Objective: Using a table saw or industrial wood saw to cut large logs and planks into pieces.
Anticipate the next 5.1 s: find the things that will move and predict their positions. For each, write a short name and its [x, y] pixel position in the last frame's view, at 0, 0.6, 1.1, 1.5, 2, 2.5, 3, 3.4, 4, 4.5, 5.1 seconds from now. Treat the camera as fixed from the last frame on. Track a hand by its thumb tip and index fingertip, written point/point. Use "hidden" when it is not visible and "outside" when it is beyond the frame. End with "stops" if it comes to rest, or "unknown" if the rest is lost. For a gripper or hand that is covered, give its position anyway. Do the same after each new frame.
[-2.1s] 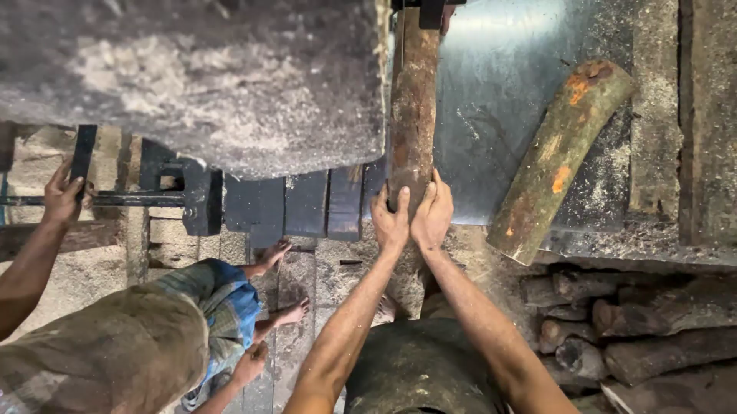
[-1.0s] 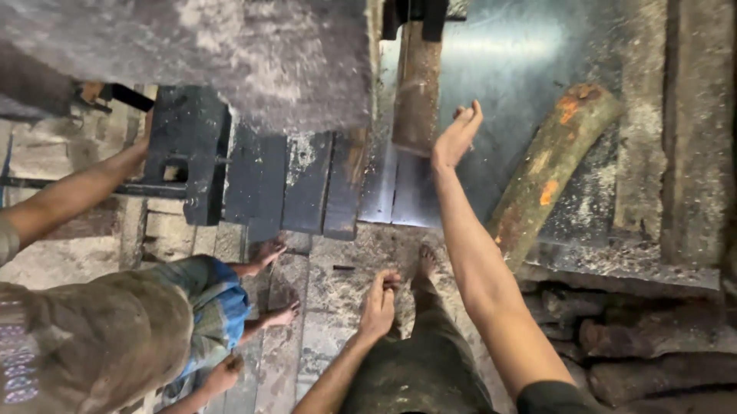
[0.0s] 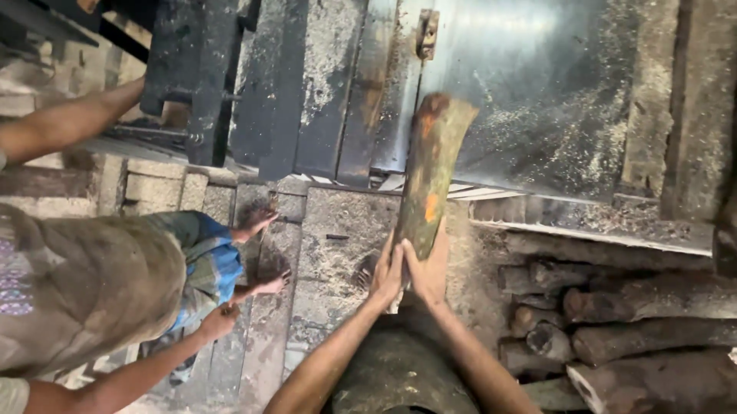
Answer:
brown log: [572, 77] [572, 77] [572, 77] [572, 77] [572, 77] [572, 77] [572, 77] [553, 60] [434, 183] [417, 149] [418, 148]
greenish log with orange patches: [430, 178] [427, 100] [427, 86] [434, 99] [437, 141] [429, 133] [453, 23] [562, 72] stops
left hand: [399, 246]/[393, 228] [400, 187]/[393, 171] [402, 168]/[383, 165] [399, 207]/[396, 185] [406, 187]/[406, 165] [408, 152]/[408, 134] [414, 120]/[410, 101] [404, 213]/[403, 201] [400, 267]/[390, 251] [392, 237]/[383, 222] [398, 221]/[394, 209]
right hand: [405, 244]/[444, 218] [406, 175]/[447, 149] [406, 150]/[447, 126] [435, 164]/[447, 151] [449, 144]/[456, 131] [453, 110]/[460, 98] [453, 79]/[458, 71] [527, 114]/[591, 77] [405, 257]/[445, 227] [397, 230]/[434, 199] [404, 213]/[441, 186]

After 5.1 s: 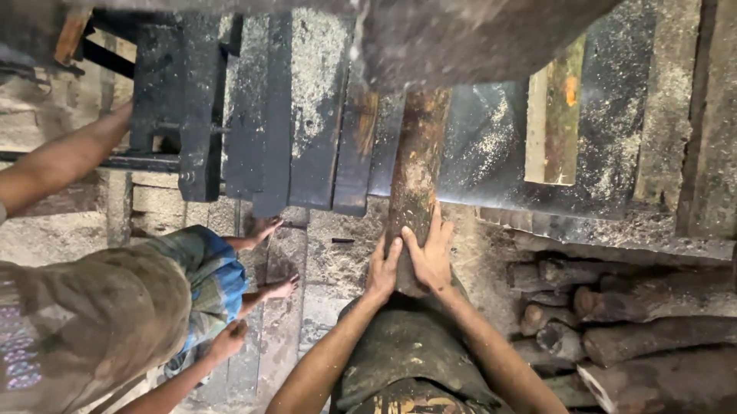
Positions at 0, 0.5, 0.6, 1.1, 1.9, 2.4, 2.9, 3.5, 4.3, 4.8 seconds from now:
brown log: [417, 173] [429, 122] [434, 128] [435, 169] [447, 134] [454, 36] [454, 36] [454, 36] [424, 221] [394, 158]
dark board with brown stain: [357, 138] [357, 138] [357, 138] [357, 138] [357, 138] [357, 138] [376, 142] [374, 112] stops
thin dark slat: [275, 115] [275, 115] [275, 115] [275, 115] [275, 115] [270, 113] [345, 176] [353, 101] [354, 110] [354, 110]
left hand: [398, 240]/[394, 225] [403, 204]/[390, 200] [408, 238]/[391, 214] [406, 229]/[407, 209] [410, 171]/[406, 147] [278, 188]/[263, 179] [344, 288]/[333, 273] [295, 212]/[309, 199] [403, 289]/[390, 261] [382, 246]/[369, 229]
right hand: [404, 232]/[442, 203] [417, 193]/[450, 169] [424, 211]/[448, 188] [443, 195]/[446, 180] [471, 127]/[472, 117] [351, 183]/[376, 177] [385, 222]/[402, 199] [374, 187]/[389, 162] [399, 258]/[436, 229] [378, 217]/[416, 187]

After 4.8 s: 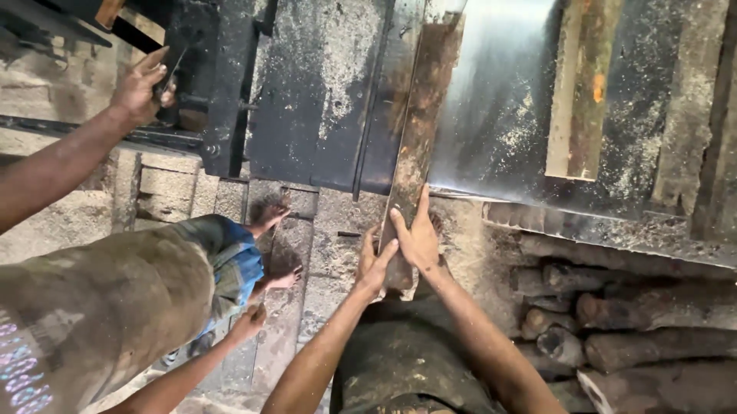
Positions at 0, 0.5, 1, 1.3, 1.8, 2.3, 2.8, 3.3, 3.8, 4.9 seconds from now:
brown log: [420, 149] [428, 132] [439, 130] [429, 137] [429, 93] [438, 35] hidden hidden hidden hidden
greenish log with orange patches: [583, 87] [583, 87] [583, 87] [583, 87] [583, 87] [563, 108] [437, 174] [430, 121] [435, 115] [441, 132]
left hand: [395, 243]/[382, 226] [401, 228]/[384, 212] [392, 259]/[394, 232] [395, 234]/[398, 204] [407, 143]/[409, 116] [448, 247]/[447, 235] [405, 254]/[397, 233] [399, 206]/[385, 194] [400, 199]/[398, 195] [399, 206]/[404, 183]
right hand: [393, 213]/[432, 185] [407, 194]/[437, 173] [442, 223]/[438, 206] [450, 193]/[454, 176] [474, 117]/[470, 115] [521, 168]/[577, 140] [397, 234]/[446, 203] [393, 182]/[442, 157] [397, 172]/[444, 149] [443, 173]/[446, 157]

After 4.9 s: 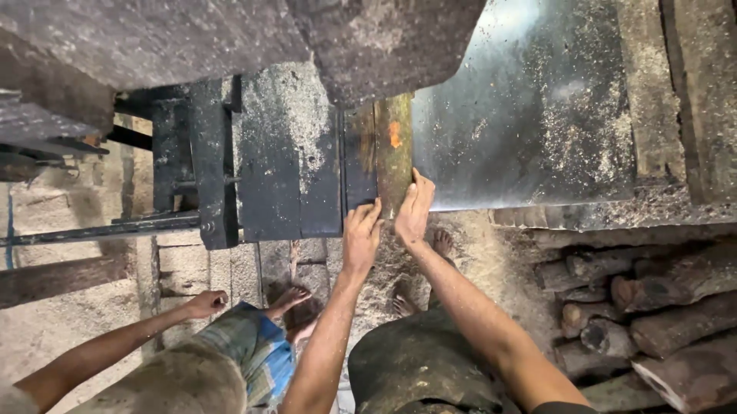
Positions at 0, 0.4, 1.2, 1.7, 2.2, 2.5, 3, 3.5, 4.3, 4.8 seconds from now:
greenish log with orange patches: [394, 147] [395, 124] [381, 82] hidden hidden hidden hidden hidden hidden hidden
dark board with brown stain: [360, 155] [360, 155] [360, 155] [334, 168] [326, 217] [286, 184] [320, 149] stops
thin dark slat: [342, 161] [342, 161] [329, 134] [312, 173] [296, 238] [274, 221] [456, 247] stops
large pale log: hidden hidden hidden hidden hidden outside outside outside [689, 93] [620, 42]
left hand: [381, 222]/[380, 200] [379, 197]/[379, 176] [344, 171]/[330, 165] [356, 250]/[341, 251] [347, 277]/[332, 256] [276, 226]/[279, 224] [408, 236]/[403, 226] outside/[722, 207] [624, 259]/[628, 250] [510, 176]/[543, 167]
right hand: [414, 183]/[415, 168] [413, 161]/[415, 147] [387, 218]/[388, 213] [369, 244]/[379, 227] [356, 268]/[368, 236] [291, 230]/[309, 199] [514, 277]/[507, 266] outside outside [606, 168]/[646, 101]

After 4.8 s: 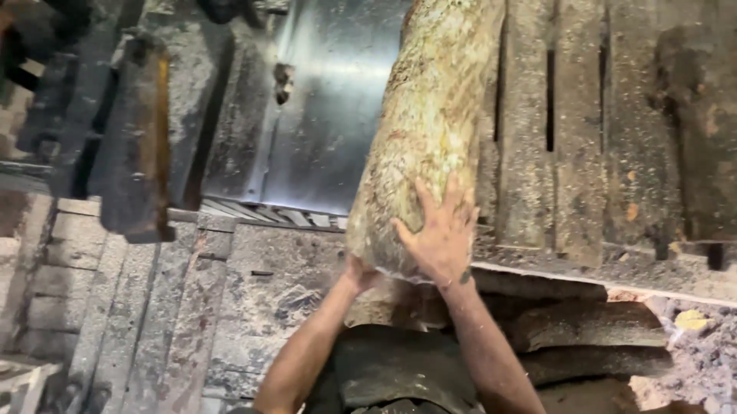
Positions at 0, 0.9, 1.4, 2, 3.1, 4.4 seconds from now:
large pale log: [426, 132] [430, 186] [468, 205] [349, 271] [390, 207] [342, 211]
left hand: [354, 228]/[390, 226] [379, 227]/[413, 238] [372, 218]/[380, 235] [248, 353]/[277, 364] [320, 295]/[315, 282] [263, 280]/[299, 285]
right hand: [392, 226]/[418, 176] [451, 252]/[478, 236] [465, 270]/[460, 257] [345, 396]/[364, 358] [434, 284]/[413, 278] [372, 286]/[374, 278]

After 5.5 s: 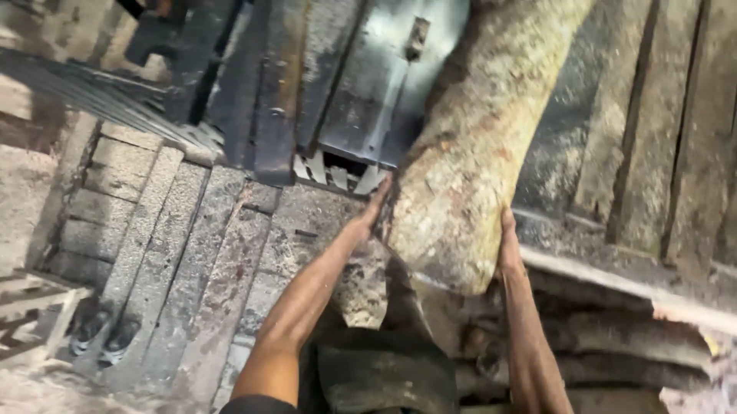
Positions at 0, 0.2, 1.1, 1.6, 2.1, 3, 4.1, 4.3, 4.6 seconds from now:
large pale log: [484, 138] [477, 163] [432, 206] [421, 227] [427, 203] [438, 197] [442, 183] [445, 180] [448, 175]
left hand: [387, 182]/[397, 189] [376, 209]/[393, 221] [344, 273]/[369, 283] [331, 309]/[353, 303] [334, 285]/[348, 289] [343, 273]/[364, 281] [346, 263]/[361, 270] [347, 260]/[365, 268] [349, 253]/[367, 261]
right hand: [511, 214]/[483, 206] [504, 244]/[475, 234] [468, 299]/[459, 274] [460, 336]/[450, 302] [465, 310]/[455, 283] [472, 295]/[461, 267] [471, 288]/[469, 256] [473, 286]/[469, 253] [477, 279]/[471, 249]

